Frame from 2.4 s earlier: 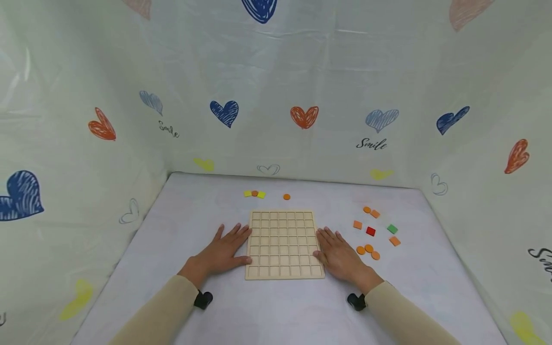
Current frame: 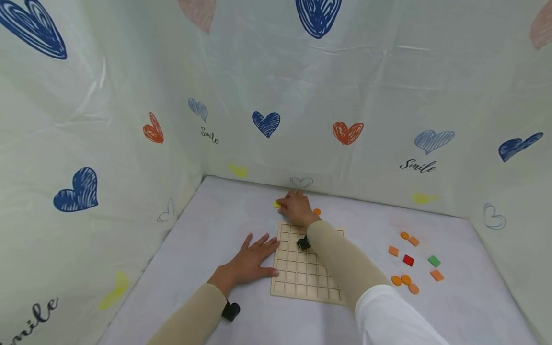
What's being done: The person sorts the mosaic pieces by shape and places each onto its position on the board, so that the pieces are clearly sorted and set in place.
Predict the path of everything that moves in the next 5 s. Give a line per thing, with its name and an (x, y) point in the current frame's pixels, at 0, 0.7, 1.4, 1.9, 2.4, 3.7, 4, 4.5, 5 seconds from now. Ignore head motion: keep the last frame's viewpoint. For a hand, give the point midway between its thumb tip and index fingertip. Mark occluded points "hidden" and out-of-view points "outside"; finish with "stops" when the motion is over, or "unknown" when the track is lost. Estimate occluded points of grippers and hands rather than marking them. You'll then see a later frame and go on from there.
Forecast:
yellow square tile: (278, 204) (278, 212) (281, 207) (288, 211) (291, 219) (288, 237) stops
right hand: (275, 207) (276, 213) (279, 209) (286, 213) (290, 221) (286, 239) stops

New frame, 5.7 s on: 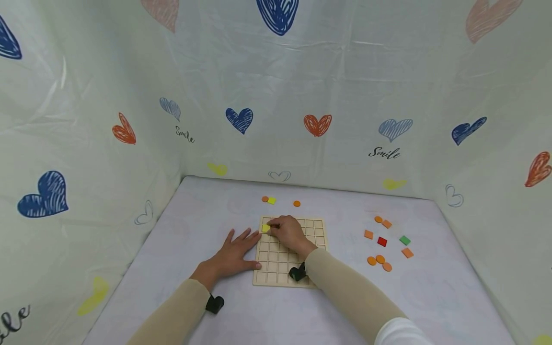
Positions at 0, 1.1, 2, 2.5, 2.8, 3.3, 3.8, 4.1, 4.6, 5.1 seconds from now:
yellow square tile: (272, 201) (272, 201) (271, 201) (267, 202) (265, 199) (268, 202) (275, 209) (277, 213) (279, 218) (277, 223)
right hand: (264, 230) (274, 206) (269, 203) (267, 203) (264, 201) (267, 203) (272, 211) (275, 214) (277, 220) (276, 225)

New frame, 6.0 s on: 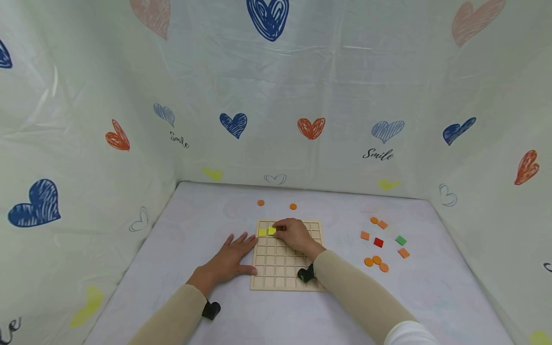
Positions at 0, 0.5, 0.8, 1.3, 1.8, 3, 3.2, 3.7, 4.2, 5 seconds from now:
right hand: (270, 232) (269, 234) (269, 234) (269, 233) (273, 229) (362, 229) (381, 235) (407, 254) (406, 257) (403, 259)

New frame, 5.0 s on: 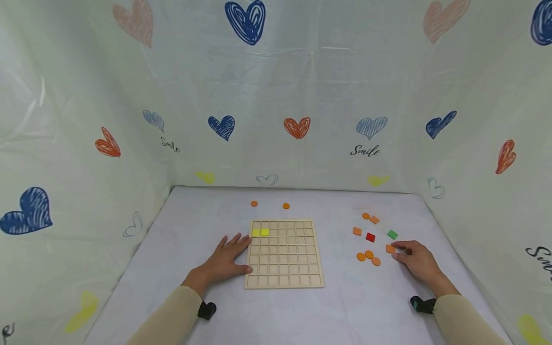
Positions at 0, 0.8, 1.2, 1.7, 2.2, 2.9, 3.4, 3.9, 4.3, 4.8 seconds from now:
orange square tile: (391, 249) (380, 238) (368, 231) (350, 222) (329, 220) (308, 219) (293, 220) (283, 224) (275, 229) (273, 231)
right hand: (395, 253) (383, 241) (372, 234) (352, 225) (330, 221) (308, 222) (292, 223) (281, 226) (274, 231) (272, 232)

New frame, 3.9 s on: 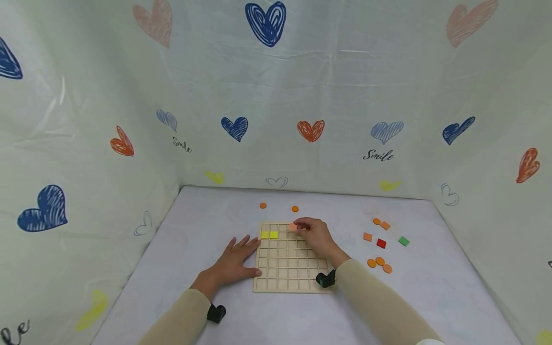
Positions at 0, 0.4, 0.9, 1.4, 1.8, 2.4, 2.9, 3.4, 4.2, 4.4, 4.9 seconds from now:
orange square tile: (293, 227) (285, 232) stops
right hand: (291, 229) (283, 233) (281, 235) (281, 237) (281, 237) (285, 231) (296, 225) (317, 226) (385, 231) (398, 236) (408, 242)

